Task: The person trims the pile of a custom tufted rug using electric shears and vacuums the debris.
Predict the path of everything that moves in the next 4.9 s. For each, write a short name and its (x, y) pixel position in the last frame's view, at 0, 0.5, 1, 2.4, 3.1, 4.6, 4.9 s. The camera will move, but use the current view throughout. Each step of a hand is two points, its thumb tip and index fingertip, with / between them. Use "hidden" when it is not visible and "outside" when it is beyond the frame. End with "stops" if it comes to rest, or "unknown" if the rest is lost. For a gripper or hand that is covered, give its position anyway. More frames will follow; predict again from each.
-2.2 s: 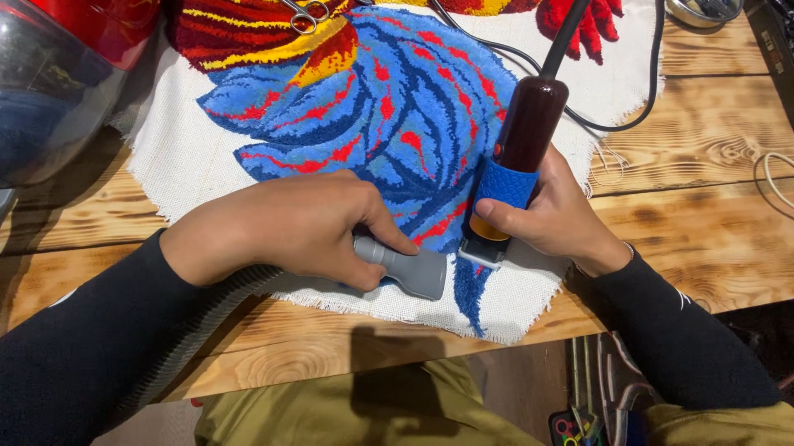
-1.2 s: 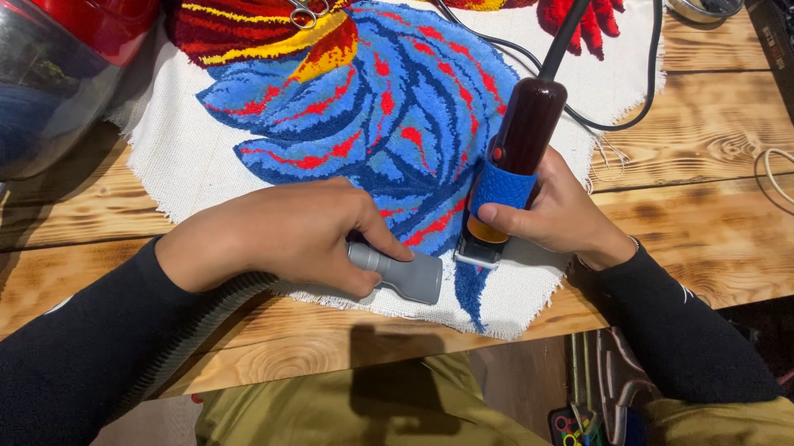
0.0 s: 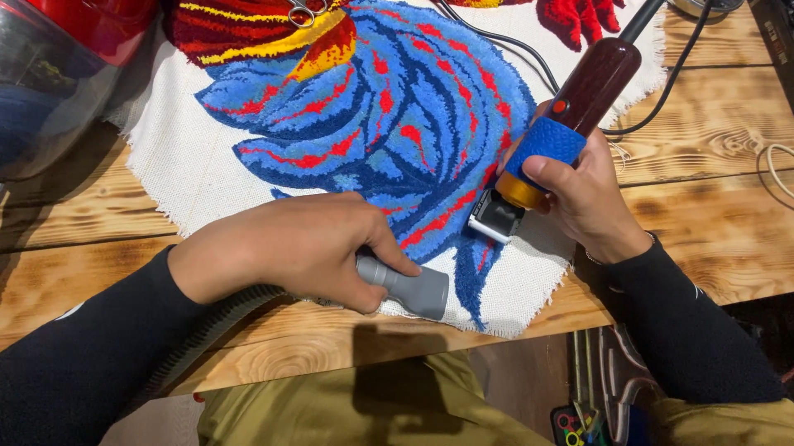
maroon electric shears with blue grip: (556, 134) (519, 142) (471, 157) (455, 160) (474, 143) (645, 204) (632, 202)
gray vacuum nozzle with hose: (409, 287) (411, 277) (408, 278) (408, 279) (409, 278) (487, 270) (468, 243)
left hand: (373, 307)/(413, 276) (379, 298)/(411, 269) (376, 298)/(406, 270) (374, 300)/(412, 269) (380, 298)/(410, 268) (456, 289)/(491, 253) (439, 264)/(469, 227)
right hand: (528, 163)/(537, 128) (491, 180)/(497, 115) (451, 202)/(451, 103) (435, 202)/(433, 123) (458, 185)/(457, 128) (625, 209)/(625, 195) (610, 210)/(608, 204)

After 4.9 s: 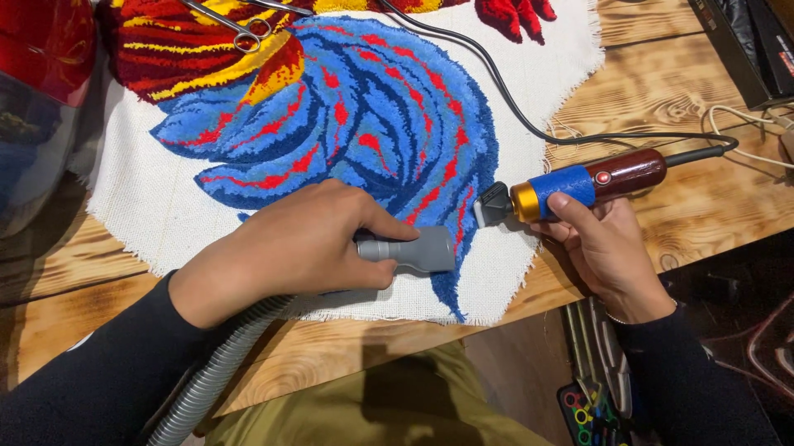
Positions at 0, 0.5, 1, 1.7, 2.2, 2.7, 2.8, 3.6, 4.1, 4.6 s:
maroon electric shears with blue grip: (573, 186) (561, 188) (564, 186) (549, 191) (561, 191) (561, 190) (562, 190) (545, 194) (552, 181) (541, 188)
gray vacuum nozzle with hose: (414, 250) (415, 252) (409, 254) (407, 258) (406, 256) (404, 255) (403, 255) (399, 261) stops
left hand: (387, 275)/(415, 233) (385, 275)/(417, 236) (376, 276)/(410, 234) (377, 278)/(410, 239) (375, 279)/(408, 237) (380, 280)/(407, 237) (377, 281)/(407, 238) stops
right hand: (554, 196)/(552, 190) (544, 203)/(545, 198) (544, 200)/(543, 193) (535, 210)/(537, 194) (547, 211)/(546, 188) (548, 207)/(546, 186) (547, 205)/(548, 185) (533, 214)/(534, 197) (537, 194)/(540, 178) (529, 203)/(534, 182)

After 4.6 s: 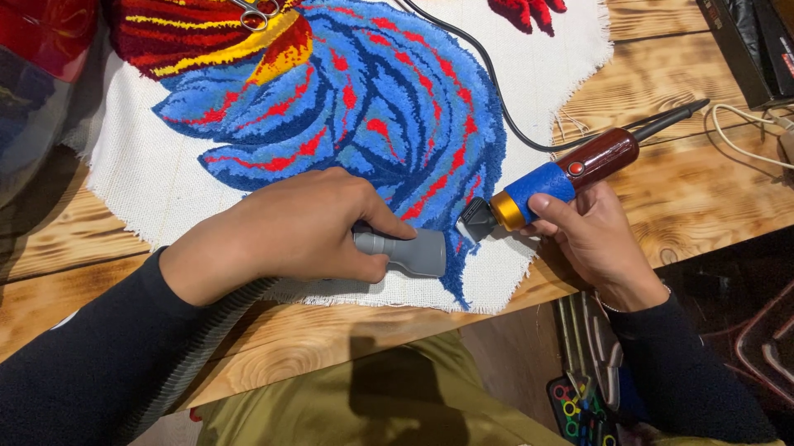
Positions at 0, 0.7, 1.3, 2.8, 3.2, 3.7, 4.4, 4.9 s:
maroon electric shears with blue grip: (550, 183) (554, 184) (561, 189) (539, 197) (610, 173) (607, 185) (573, 196) (557, 204)
gray vacuum nozzle with hose: (406, 251) (402, 254) (399, 256) (395, 257) (444, 228) (455, 232) (408, 257) (411, 259)
left hand: (380, 272)/(411, 232) (375, 275)/(409, 234) (374, 275)/(406, 236) (371, 276)/(400, 238) (419, 243)/(445, 206) (431, 252)/(461, 218) (379, 275)/(415, 239) (380, 276)/(416, 242)
right hand: (538, 197)/(543, 177) (541, 200)/(545, 180) (547, 201)/(554, 180) (524, 214)/(531, 189) (603, 176)/(605, 160) (605, 181)/(599, 175) (561, 203)/(560, 198) (548, 214)/(551, 198)

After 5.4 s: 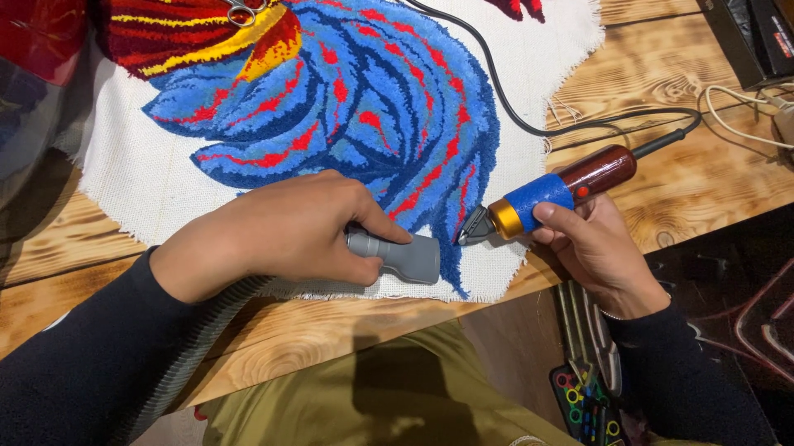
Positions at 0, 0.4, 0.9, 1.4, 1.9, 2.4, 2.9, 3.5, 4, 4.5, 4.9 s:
maroon electric shears with blue grip: (551, 195) (543, 196) (553, 193) (540, 197) (551, 187) (537, 190) (556, 179) (544, 178) (523, 185) (507, 194) (547, 179)
gray vacuum nozzle with hose: (399, 256) (400, 258) (397, 258) (395, 260) (394, 260) (391, 261) (404, 254) (392, 263) (383, 263) (378, 266) (408, 266)
left hand: (376, 274)/(406, 238) (377, 276)/(407, 239) (374, 276)/(404, 239) (371, 278)/(402, 239) (368, 279)/(399, 241) (358, 278)/(397, 243) (373, 273)/(409, 236) (366, 284)/(395, 246) (359, 284)/(390, 246) (347, 287)/(385, 251) (379, 287)/(414, 252)
right hand: (540, 204)/(542, 187) (532, 210)/(536, 194) (544, 203)/(552, 192) (533, 207)/(535, 190) (544, 191)/(549, 173) (524, 198)/(529, 179) (550, 181)/(558, 168) (526, 183)/(545, 163) (506, 194)/(528, 170) (493, 201)/(508, 178) (542, 179)/(550, 163)

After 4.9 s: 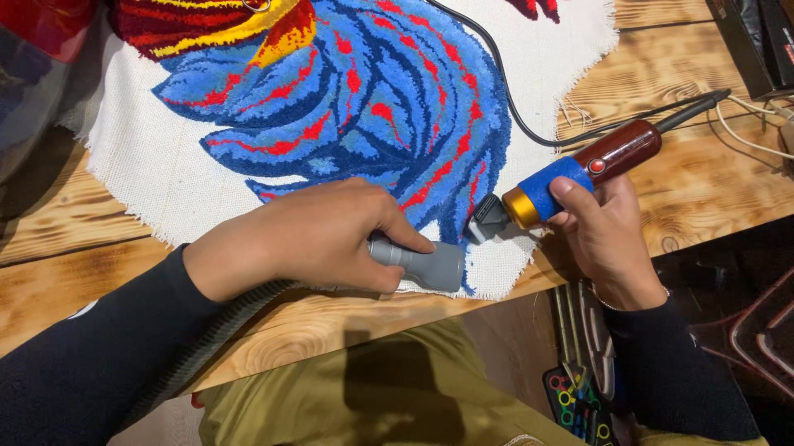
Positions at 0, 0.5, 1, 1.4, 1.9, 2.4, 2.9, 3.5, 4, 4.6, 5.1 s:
maroon electric shears with blue grip: (564, 180) (552, 192) (548, 196) (542, 194) (548, 194) (534, 200) (532, 194) (537, 183) (522, 195) (577, 168) (592, 152)
gray vacuum nozzle with hose: (422, 261) (412, 266) (412, 268) (410, 268) (411, 264) (409, 268) (405, 269) (406, 272) (403, 274) (427, 253) (435, 231)
left hand: (393, 281)/(428, 247) (379, 286)/(417, 251) (382, 290)/(418, 254) (374, 289)/(413, 253) (377, 285)/(412, 247) (376, 287)/(413, 252) (372, 287)/(408, 255) (372, 293)/(410, 256) (370, 295)/(405, 258) (397, 274)/(428, 240) (413, 254)/(435, 219)
right hand: (560, 179)/(569, 164) (548, 201)/(552, 179) (547, 204)/(547, 175) (540, 204)/(544, 172) (543, 202)/(548, 176) (533, 210)/(533, 175) (531, 202)/(532, 164) (532, 191)/(533, 157) (518, 205)/(519, 168) (580, 166)/(574, 157) (602, 146)/(591, 165)

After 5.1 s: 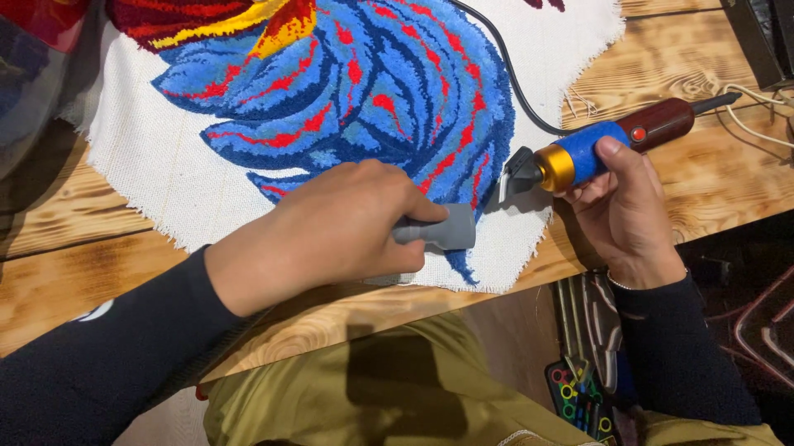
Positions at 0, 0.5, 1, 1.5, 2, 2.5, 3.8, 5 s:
maroon electric shears with blue grip: (598, 149) (604, 139) (556, 170) (501, 160) (472, 165) (477, 191) (496, 205) (561, 146)
gray vacuum nozzle with hose: (438, 228) (464, 222) (414, 292) (402, 281) (405, 282) (405, 283) (409, 285) (409, 260)
left hand: (415, 251)/(437, 216) (444, 252)/(458, 220) (380, 315)/(415, 288) (366, 302)/(406, 269) (367, 305)/(410, 272) (367, 305)/(410, 275) (375, 306)/(410, 280) (382, 285)/(411, 248)
right hand: (608, 143)/(597, 162) (606, 138)/(588, 128) (545, 177)/(566, 145) (481, 187)/(493, 118) (457, 194)/(453, 132) (467, 227)/(456, 161) (490, 248)/(477, 181) (535, 164)/(567, 120)

